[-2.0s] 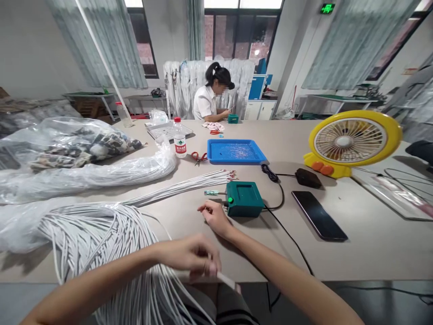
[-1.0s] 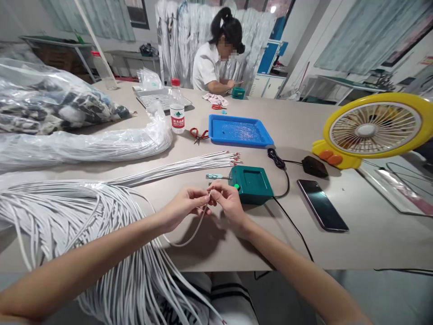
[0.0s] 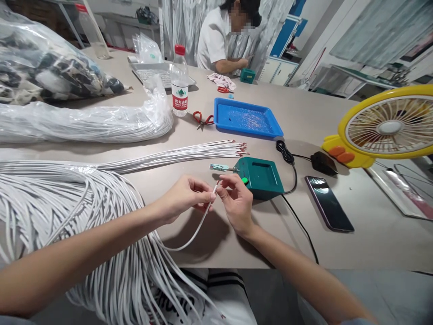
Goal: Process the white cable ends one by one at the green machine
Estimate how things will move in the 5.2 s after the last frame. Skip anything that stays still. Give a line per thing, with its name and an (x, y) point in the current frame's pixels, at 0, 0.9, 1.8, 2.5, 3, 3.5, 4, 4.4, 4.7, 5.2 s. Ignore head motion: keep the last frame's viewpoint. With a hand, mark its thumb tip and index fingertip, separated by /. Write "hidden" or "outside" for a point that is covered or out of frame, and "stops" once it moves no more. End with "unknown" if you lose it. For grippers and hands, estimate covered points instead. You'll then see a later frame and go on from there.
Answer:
white cable: (189, 242) (191, 241) (190, 240) (187, 237) (185, 236) (184, 240) (180, 238) stops
left hand: (223, 200)/(216, 201) (222, 196)/(217, 200) (216, 194)/(216, 202) (216, 187)/(214, 192) (217, 194)/(211, 197) (218, 190)/(213, 195) (219, 193)/(213, 201) stops
right hand: (217, 187)/(218, 178) (217, 187)/(217, 184) (220, 188)/(222, 198) (219, 184)/(217, 178) (216, 184)/(216, 190) (217, 186)/(217, 183) (214, 188)/(215, 175) (215, 190)/(213, 181) (215, 191)/(216, 184) (215, 190)/(217, 182)

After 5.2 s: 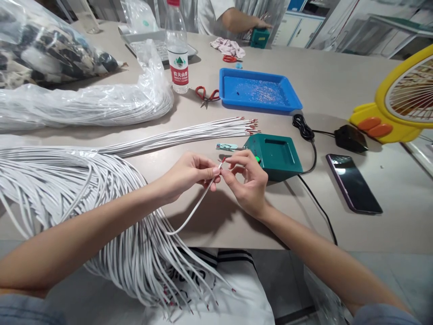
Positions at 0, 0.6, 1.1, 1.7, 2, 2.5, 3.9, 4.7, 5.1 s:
white cable: (187, 220) (190, 223) (192, 221) (194, 219) (194, 219) (195, 219) (195, 222) (193, 223) (188, 212)
left hand: (226, 172)/(223, 180) (230, 176)/(223, 184) (225, 171)/(221, 177) (226, 180)/(216, 179) (228, 181)/(217, 181) (228, 175)/(217, 176) (231, 175)/(222, 181) (225, 175)/(220, 185) (213, 165)/(217, 172)
right hand: (223, 171)/(224, 162) (225, 163)/(225, 169) (223, 164)/(224, 170) (228, 169)/(224, 156) (230, 169)/(221, 162) (234, 168)/(222, 164) (226, 164)/(226, 174) (225, 169)/(225, 177) (222, 171)/(225, 180)

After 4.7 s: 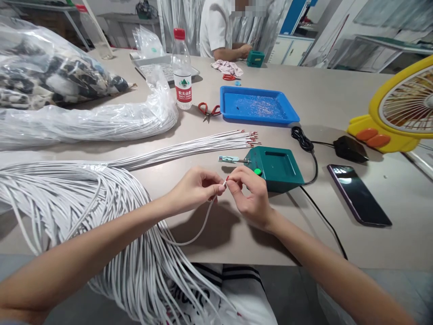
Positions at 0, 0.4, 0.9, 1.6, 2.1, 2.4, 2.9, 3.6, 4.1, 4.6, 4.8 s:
white cable: (197, 237) (193, 225) (198, 239) (196, 223) (199, 219) (199, 218) (200, 217) (198, 217) (196, 214) (195, 241) (189, 280)
left hand: (228, 188)/(223, 198) (216, 178)/(220, 184) (227, 183)/(221, 189) (215, 169)/(216, 169) (214, 166)/(217, 158) (215, 167)/(216, 158) (218, 169)/(220, 160) (216, 170)/(217, 163) (210, 158)/(209, 151) (229, 179)/(226, 182) (261, 248)/(248, 253)
right hand: (228, 182)/(228, 189) (225, 184)/(228, 193) (229, 181)/(222, 179) (233, 169)/(227, 167) (233, 158)/(233, 157) (228, 161)/(235, 162) (234, 165)/(237, 164) (228, 167)/(233, 165) (239, 151)/(234, 153) (216, 190)/(209, 192) (208, 201)/(208, 203)

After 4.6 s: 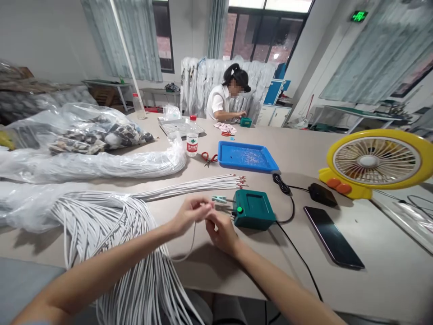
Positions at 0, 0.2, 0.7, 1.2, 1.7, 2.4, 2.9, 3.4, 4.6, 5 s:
white cable: (190, 250) (185, 267) hidden hidden hidden hidden hidden hidden hidden hidden
white cable: hidden hidden hidden (184, 186) (228, 233) (202, 247) (203, 244) (199, 238) (204, 243) (200, 248)
left hand: (215, 206)/(214, 210) (229, 249)/(224, 258) outside (181, 187)/(182, 191) (223, 228)/(211, 240) (222, 208)/(218, 212) (222, 215)/(220, 221) (224, 212)/(217, 218) (222, 216)/(220, 221) (221, 215)/(218, 219)
right hand: (208, 219)/(203, 221) (202, 228)/(202, 230) (206, 223)/(199, 223) (205, 226)/(198, 227) (205, 227)/(198, 227) (225, 201)/(219, 198) (220, 201)/(215, 207) (220, 202)/(220, 212) (221, 206)/(222, 217) (223, 204)/(223, 214)

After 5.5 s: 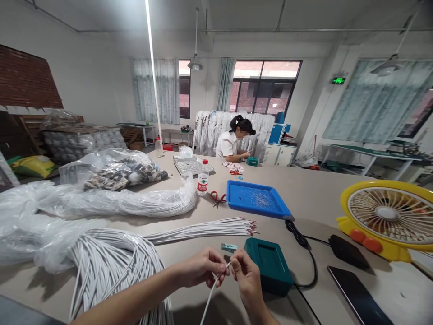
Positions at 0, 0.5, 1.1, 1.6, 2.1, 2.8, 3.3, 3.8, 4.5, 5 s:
white cable: (207, 305) (209, 322) outside (202, 320) (205, 316) (205, 314) (207, 315) (204, 316) (201, 314) (197, 314)
left hand: (227, 269)/(228, 275) (226, 260)/(227, 265) (226, 266)/(223, 273) (225, 267)/(220, 275) (226, 266)/(224, 275) (226, 266)/(225, 274) (226, 273)/(223, 277) (227, 266)/(224, 276) (226, 262)/(222, 272) (223, 263)/(220, 270)
right hand: (232, 257)/(231, 270) (236, 249)/(233, 248) (225, 258)/(225, 249) (224, 261)/(223, 253) (225, 262)/(226, 255) (229, 259)/(228, 253) (226, 258)/(232, 252) (226, 259)/(227, 252) (229, 263)/(224, 251) (228, 262)/(225, 256)

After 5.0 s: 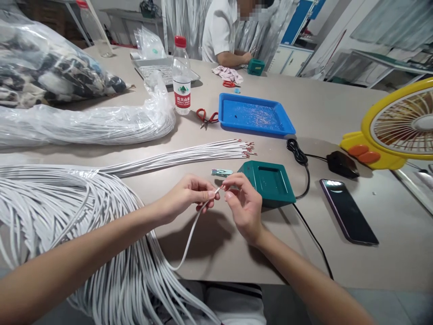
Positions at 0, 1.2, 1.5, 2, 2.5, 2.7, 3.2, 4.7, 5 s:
white cable: (185, 255) (178, 249) (177, 249) (176, 249) (192, 255) stops
right hand: (228, 192)/(223, 187) (227, 191)/(222, 182) (226, 191)/(220, 183) (222, 192)/(215, 183) (223, 185)/(227, 179) (222, 187)/(227, 175) (225, 187)/(231, 170) (230, 189)/(222, 185) (228, 185)/(225, 178)

